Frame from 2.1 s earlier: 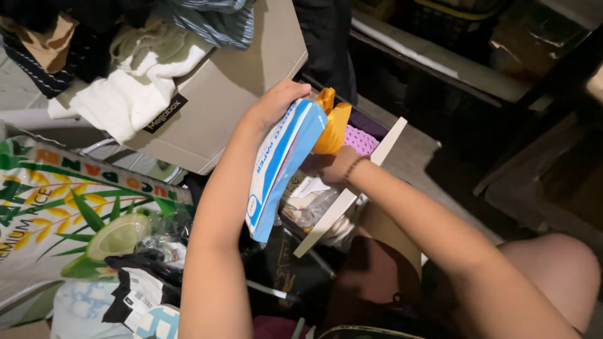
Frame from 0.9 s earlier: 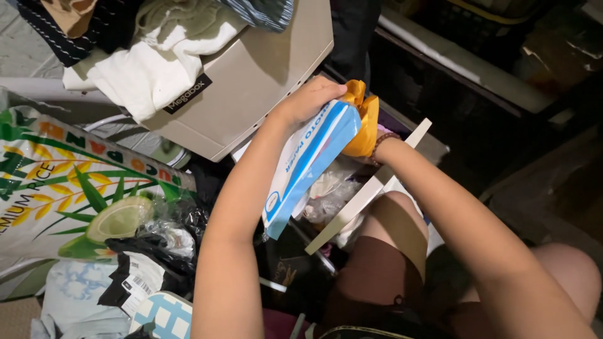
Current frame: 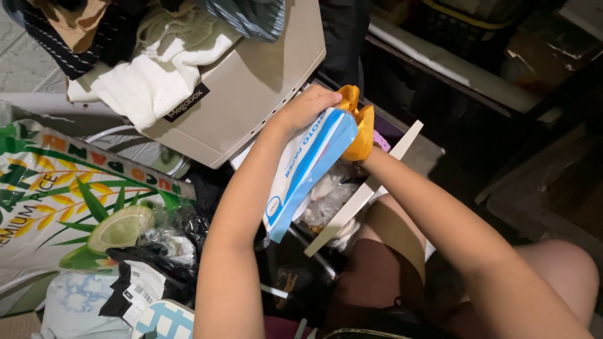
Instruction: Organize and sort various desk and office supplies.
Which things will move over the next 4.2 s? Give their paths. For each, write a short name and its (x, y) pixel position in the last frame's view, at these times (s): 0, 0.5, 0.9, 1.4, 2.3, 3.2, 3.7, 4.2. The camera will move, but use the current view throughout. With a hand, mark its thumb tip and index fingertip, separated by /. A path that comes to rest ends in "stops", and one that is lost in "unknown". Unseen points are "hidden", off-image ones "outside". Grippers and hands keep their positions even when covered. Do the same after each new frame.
blue and white photo paper pack: (307, 169) (307, 172) (306, 175) (306, 178) (299, 216) (284, 196) (283, 182) (248, 172)
orange satin ribbon: (358, 125) (359, 124) (358, 127) (359, 128) (344, 159) (314, 140) (325, 136) (325, 136)
beige plastic drawer: (354, 188) (354, 188) (354, 188) (354, 188) (354, 188) (354, 188) (325, 204) (271, 171)
left hand: (341, 97)/(349, 110) (340, 101)/(348, 113) (340, 103)/(343, 120) (340, 110)/(341, 124) (333, 151)/(328, 164) (314, 147)/(311, 143) (347, 164)/(345, 155) (284, 182)/(297, 154)
right hand: (323, 138)/(318, 125) (323, 137)/(318, 122) (326, 133)/(322, 120) (339, 118)/(339, 108) (319, 212)/(322, 207) (313, 172)/(321, 153) (366, 188)/(376, 164) (317, 193)/(306, 161)

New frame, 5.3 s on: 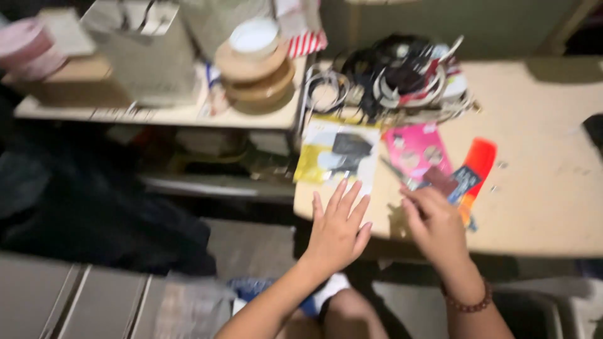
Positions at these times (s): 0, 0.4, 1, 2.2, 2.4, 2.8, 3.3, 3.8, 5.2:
black extension cord with beige socket: (407, 64) (407, 64) (407, 64) (396, 40) (400, 39) (421, 45) (507, 15) outside outside
left hand: (368, 226)/(367, 193) (417, 166)/(400, 130) (563, 61)/outside outside (535, 78)/(468, 36) (509, 79)/(453, 36) (549, 33)/(499, 7) outside (475, 46)/(470, 55)
right hand: (408, 197)/(406, 188) (456, 130)/(453, 126) (590, 40)/(586, 43) outside outside (464, 4)/outside outside outside (454, 10)/(490, 42)

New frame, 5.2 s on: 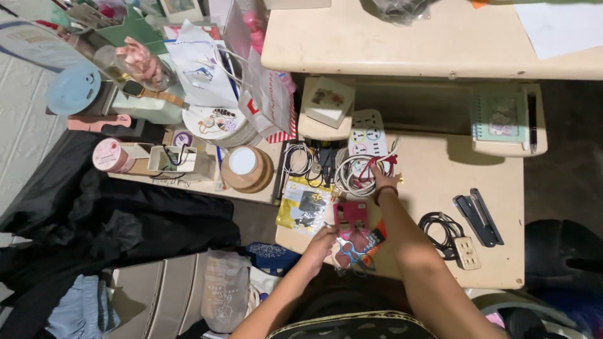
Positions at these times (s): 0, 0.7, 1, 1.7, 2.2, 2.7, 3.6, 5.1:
white power strip with colorful sockets and coiled cord: (367, 141) (368, 135) (372, 135) (387, 156) (410, 173) (406, 184) (443, 218) (432, 203)
coiled white and black cable bundle: (361, 174) (365, 166) (370, 166) (382, 184) (395, 199) (397, 204) (443, 248) (433, 222)
dark red ribbon tie: (381, 164) (382, 153) (389, 153) (401, 178) (419, 193) (428, 201) (488, 246) (476, 221)
left hand: (335, 236)/(341, 230) (337, 235)/(341, 230) (345, 232)/(351, 230) (355, 234)/(360, 230) (382, 207)/(381, 204) (340, 206)/(332, 200) (391, 196)/(410, 205) (315, 161)/(318, 150)
right hand: (371, 164)/(398, 173) (377, 157)/(402, 165) (388, 160)/(403, 160) (394, 180)/(415, 180) (398, 196)/(417, 196) (413, 198)/(416, 190) (455, 237)/(448, 223) (442, 214)/(426, 209)

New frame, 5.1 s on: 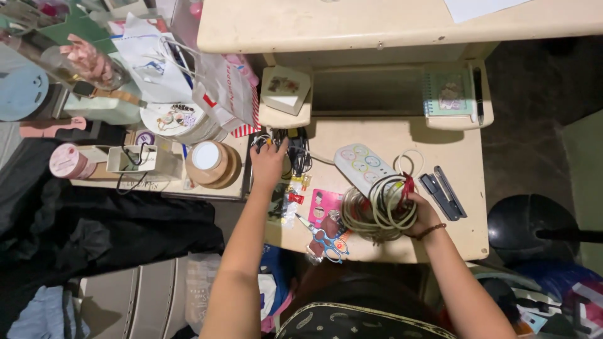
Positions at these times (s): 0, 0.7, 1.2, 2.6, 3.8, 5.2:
white power strip with colorful sockets and coiled cord: (367, 175) (375, 174) (386, 168) (356, 179) (353, 183) (364, 187)
coiled white and black cable bundle: (393, 202) (409, 200) (428, 195) (375, 205) (384, 207) (427, 196)
dark red ribbon tie: (407, 188) (424, 194) (446, 195) (383, 195) (412, 195) (423, 203)
left hand: (280, 155)/(282, 143) (304, 147)/(306, 146) (304, 160)/(310, 148) (346, 216)/(351, 214) (332, 214)/(334, 213) (364, 222)/(369, 223)
right hand: (405, 194)/(391, 191) (420, 195)/(408, 189) (434, 191)/(425, 183) (383, 199)/(386, 194) (421, 177)/(418, 177) (440, 187)/(435, 184)

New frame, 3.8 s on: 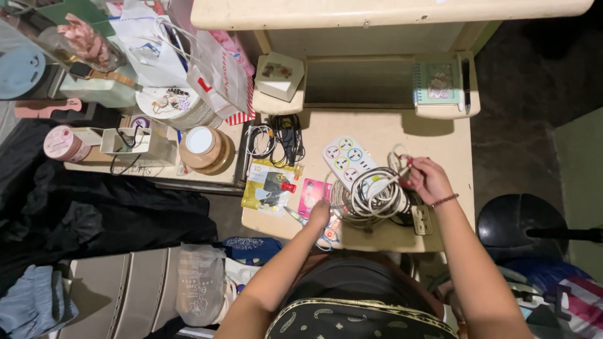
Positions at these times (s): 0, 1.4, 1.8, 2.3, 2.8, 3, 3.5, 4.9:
white power strip with colorful sockets and coiled cord: (351, 169) (361, 175) (363, 171) (360, 170) (346, 169) (346, 159) (340, 152) (344, 151)
coiled white and black cable bundle: (380, 191) (425, 181) (436, 189) (426, 193) (408, 176) (363, 183) (343, 185) (351, 185)
dark red ribbon tie: (405, 172) (416, 182) (432, 187) (426, 193) (399, 175) (387, 167) (387, 167) (376, 163)
left hand: (329, 199)/(331, 199) (360, 209)/(365, 210) (361, 201)/(364, 200) (354, 195)/(359, 194) (334, 193)/(340, 192) (334, 191)/(341, 192) (334, 189)/(328, 188) (358, 184)/(352, 165)
right hand: (417, 162)/(414, 162) (435, 172)/(431, 170) (449, 171)/(443, 171) (427, 175)/(424, 176) (404, 175)/(402, 170) (349, 197)/(350, 186) (344, 199)/(336, 188) (381, 159)/(379, 161)

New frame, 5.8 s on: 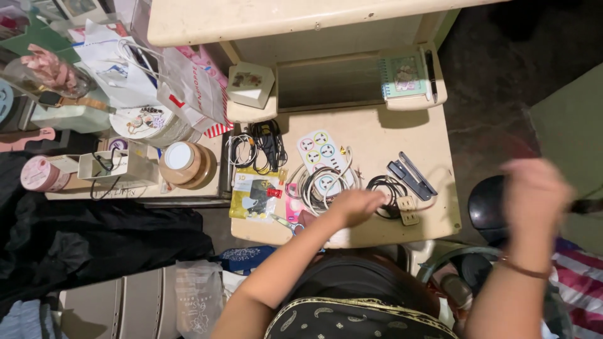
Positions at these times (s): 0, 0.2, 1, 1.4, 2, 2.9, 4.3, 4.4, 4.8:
dark red ribbon tie: (518, 151) (490, 162) (406, 194) (377, 177) stops
left hand: (382, 202)/(380, 202) (388, 188)/(390, 183) (326, 187)/(324, 179) (305, 195)/(293, 183) (318, 189)/(313, 208) (313, 186)/(314, 194) (305, 187)/(318, 184) stops
right hand: (524, 167)/(509, 177) (400, 182)/(417, 152) (422, 173)/(414, 165) (356, 184)/(359, 171) (338, 190)/(336, 188) (347, 177)/(340, 168) (320, 190)/(318, 194) stops

